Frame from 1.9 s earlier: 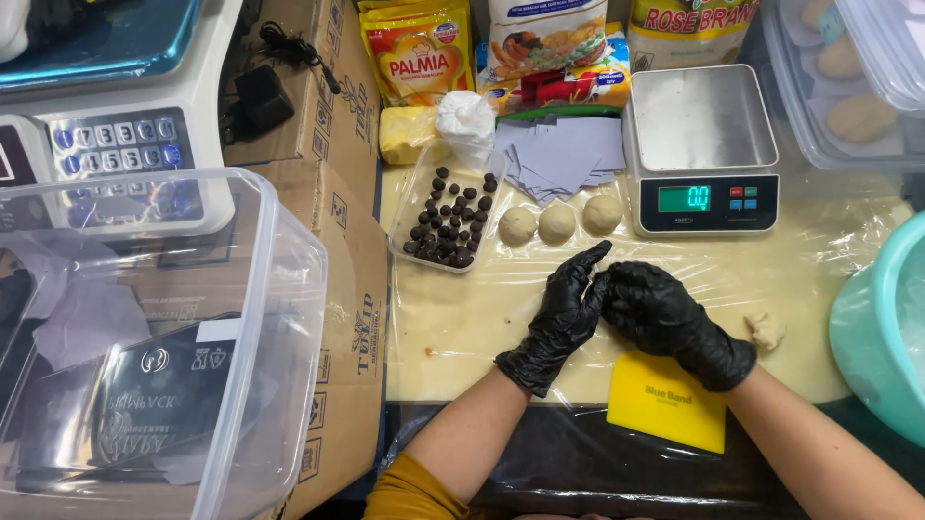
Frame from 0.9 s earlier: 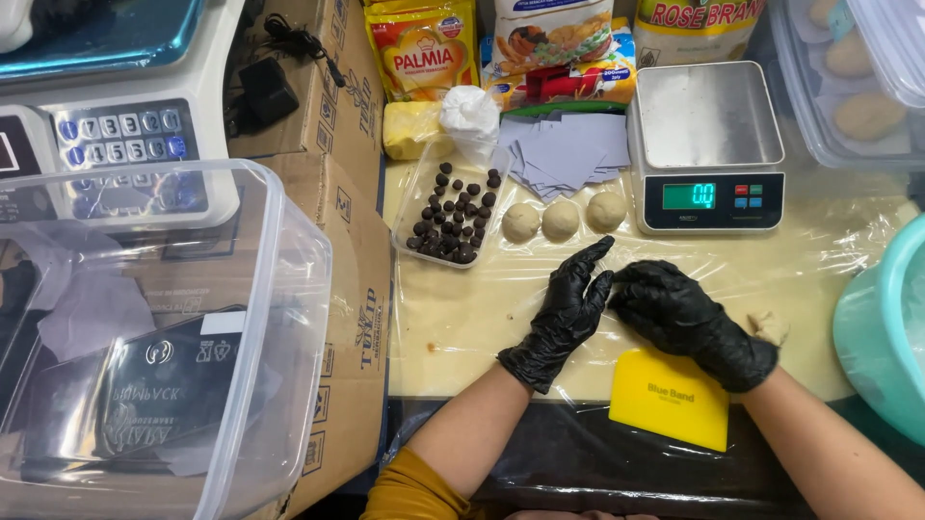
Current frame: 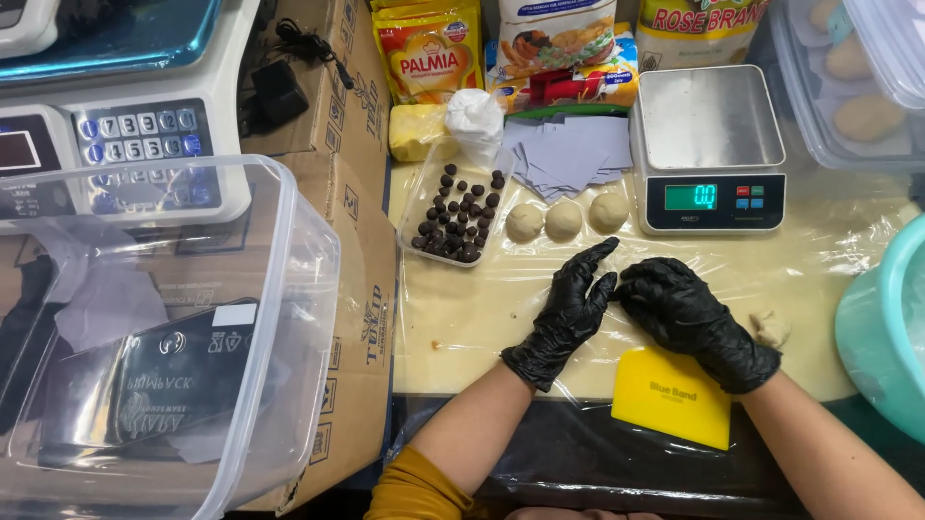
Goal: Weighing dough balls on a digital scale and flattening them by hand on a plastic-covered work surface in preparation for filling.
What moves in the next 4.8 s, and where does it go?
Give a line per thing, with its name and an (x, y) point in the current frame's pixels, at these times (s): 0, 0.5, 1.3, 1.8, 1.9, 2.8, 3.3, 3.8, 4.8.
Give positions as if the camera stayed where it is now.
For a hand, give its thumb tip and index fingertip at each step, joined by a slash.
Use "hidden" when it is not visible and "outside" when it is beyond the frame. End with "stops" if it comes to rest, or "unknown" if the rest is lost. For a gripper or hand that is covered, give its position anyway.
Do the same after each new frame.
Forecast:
yellow plastic dough scraper: (671, 396) (671, 396) (671, 396) (671, 396) (673, 398) (434, 267) (439, 314) stops
pale dough ball: hidden hidden (575, 279) (560, 285) (560, 285) (561, 281) (562, 279) (576, 283) (620, 290)
left hand: (618, 273)/(618, 242) (614, 270)/(616, 243) (523, 257)/(515, 226) (524, 255)/(523, 225) (530, 256)/(529, 225) (592, 252)/(579, 229) (534, 242)/(538, 224) (540, 240)/(528, 221) (637, 298)/(632, 245)
right hand: (626, 307)/(622, 292) (644, 305)/(635, 280) (570, 294)/(563, 257) (675, 418)/(649, 317) (676, 423)/(647, 321) (438, 292)/(427, 241) (546, 246)/(541, 222) (564, 288)/(564, 260) (621, 336)/(619, 292)

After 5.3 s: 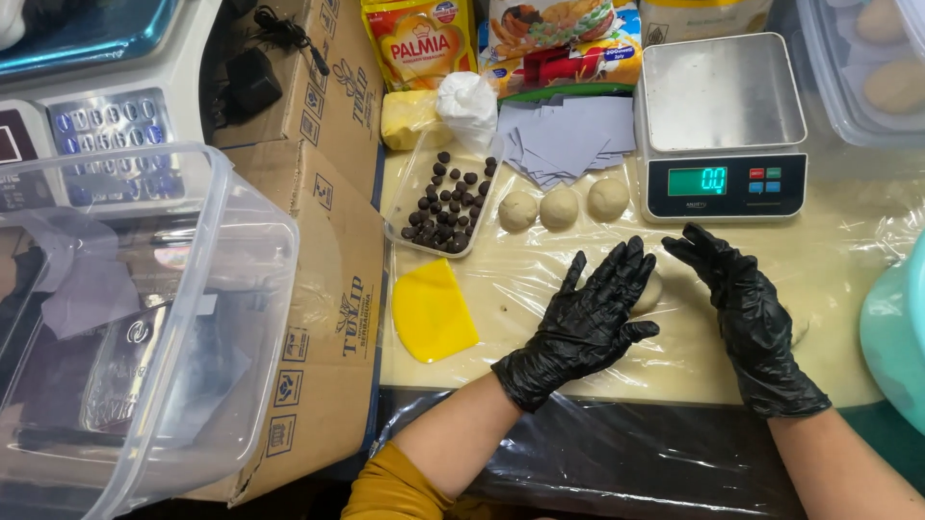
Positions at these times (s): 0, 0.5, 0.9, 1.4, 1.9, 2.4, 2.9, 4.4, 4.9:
left hand: (655, 324)/(648, 259) (645, 328)/(644, 262) (631, 299)/(615, 237) (618, 287)/(610, 230) (655, 328)/(654, 262) (658, 334)/(651, 262) (661, 346)/(655, 266) (646, 343)/(610, 242) (654, 355)/(652, 273)
right hand: (740, 256)/(690, 228) (691, 280)/(674, 238) (635, 326)/(634, 268) (627, 337)/(620, 281) (746, 262)/(696, 237) (739, 266)/(688, 239) (700, 269)/(677, 234) (649, 305)/(630, 256) (672, 300)/(660, 247)

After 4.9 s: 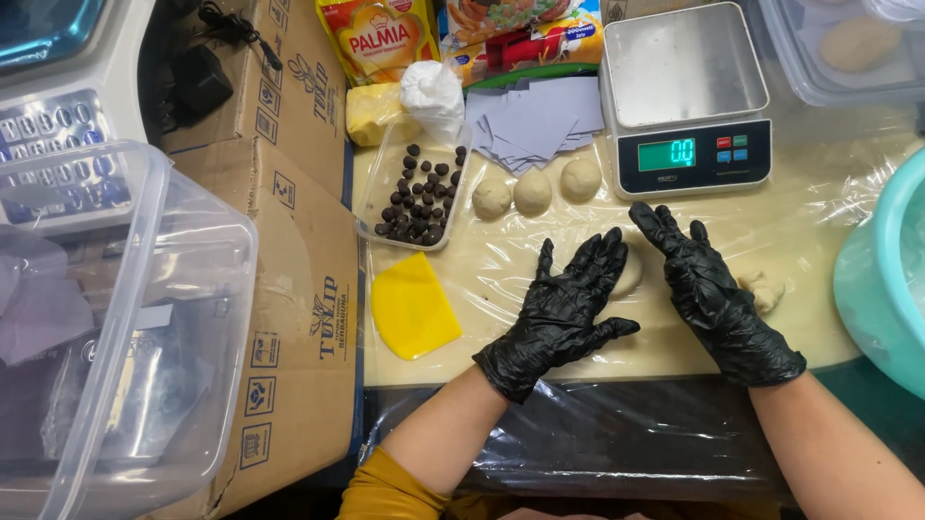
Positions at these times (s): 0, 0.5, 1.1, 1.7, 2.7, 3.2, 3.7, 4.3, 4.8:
pale dough ball: (619, 269) (619, 274) (606, 269) (597, 270) (607, 268) (605, 268) (617, 271) stops
left hand: (634, 333)/(626, 252) (637, 336)/(640, 262) (615, 326)/(581, 230) (612, 313)/(576, 230) (620, 320)/(577, 228) (616, 323)/(576, 229) (638, 332)/(621, 240) (637, 332)/(639, 260) (639, 323)/(630, 244)
right hand: (649, 278)/(634, 226) (649, 269)/(635, 217) (596, 327)/(594, 252) (586, 317)/(585, 250) (598, 323)/(582, 266) (617, 317)/(603, 254) (707, 239)/(665, 212) (720, 235)/(661, 209) (714, 235)/(655, 214)

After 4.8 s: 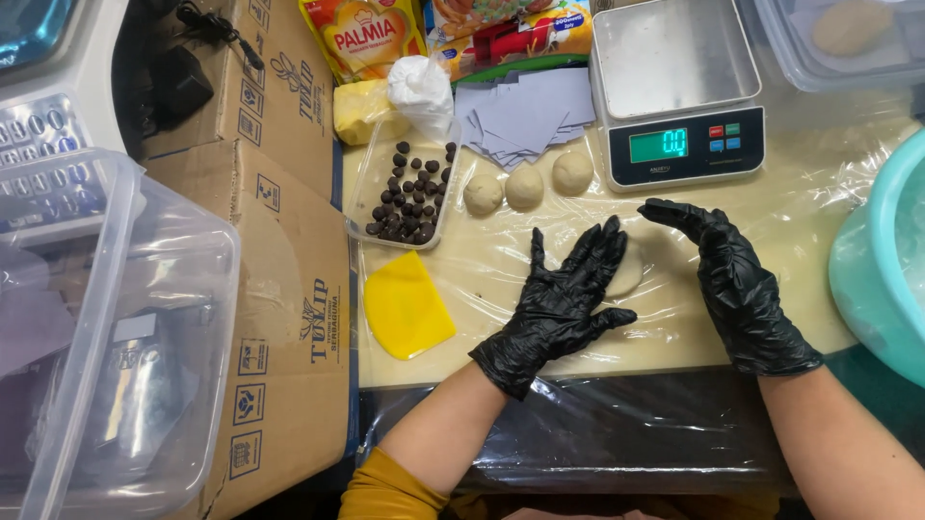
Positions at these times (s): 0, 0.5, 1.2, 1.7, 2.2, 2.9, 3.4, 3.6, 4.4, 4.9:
pale dough ball: (617, 267) (607, 268) (598, 262) (607, 259) (613, 260) (604, 263) (612, 262) (604, 264) (601, 263) (605, 256)
left hand: (636, 317)/(626, 238) (622, 302)/(585, 220) (612, 310)/(564, 222) (617, 310)/(567, 218) (628, 322)/(614, 240) (645, 330)/(636, 253) (631, 314)/(596, 221) (622, 319)/(577, 222) (615, 320)/(568, 222) (609, 322)/(572, 224)
right hand: (710, 227)/(650, 207) (616, 287)/(605, 235) (596, 287)/(584, 236) (616, 274)/(599, 226) (625, 278)/(608, 226) (656, 256)/(634, 208) (641, 280)/(632, 218) (626, 320)/(607, 253) (616, 326)/(594, 267) (588, 319)/(576, 269)

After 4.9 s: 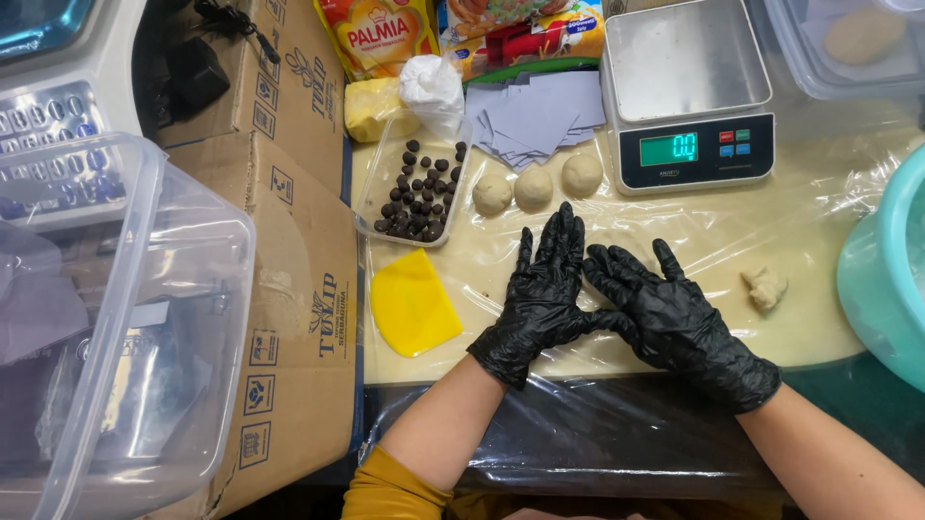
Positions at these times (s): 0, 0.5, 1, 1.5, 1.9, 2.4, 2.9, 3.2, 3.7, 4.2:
left hand: (615, 323)/(580, 225) (603, 324)/(573, 221) (608, 316)/(571, 220) (632, 313)/(611, 225) (632, 310)/(616, 232) (639, 324)/(626, 241) (649, 335)/(646, 253) (650, 336)/(654, 264) (654, 346)/(660, 266) (625, 305)/(589, 218)
right hand: (595, 320)/(583, 270) (587, 324)/(575, 276) (587, 309)/(576, 257) (599, 287)/(594, 236) (619, 255)/(630, 212) (664, 247)/(679, 196) (711, 242)/(707, 200) (725, 242)/(705, 198) (741, 247)/(688, 204) (650, 272)/(644, 213)

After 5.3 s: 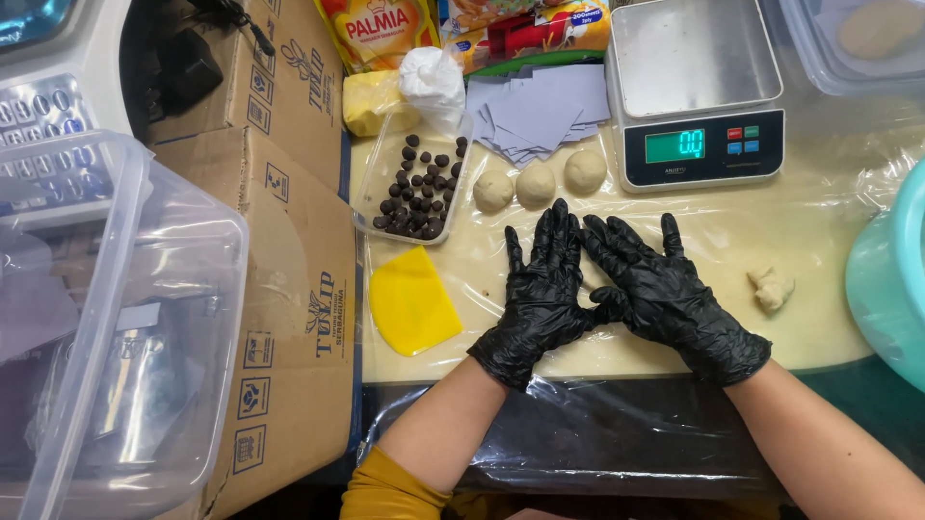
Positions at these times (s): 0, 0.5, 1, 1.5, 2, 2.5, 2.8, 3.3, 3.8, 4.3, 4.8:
left hand: (604, 304)/(577, 221) (593, 279)/(584, 218) (613, 313)/(576, 224) (615, 316)/(574, 223) (621, 315)/(575, 222) (645, 325)/(624, 235) (647, 331)/(639, 248) (637, 317)/(623, 234) (627, 302)/(597, 219) (626, 314)/(577, 222) (621, 307)/(579, 220)
right hand: (587, 295)/(579, 238) (588, 312)/(578, 254) (595, 337)/(579, 279) (604, 350)/(584, 292) (609, 353)/(588, 285) (695, 271)/(678, 193) (686, 276)/(669, 198) (684, 274)/(667, 207) (661, 279)/(653, 217) (623, 289)/(609, 238) (602, 288)/(592, 236)

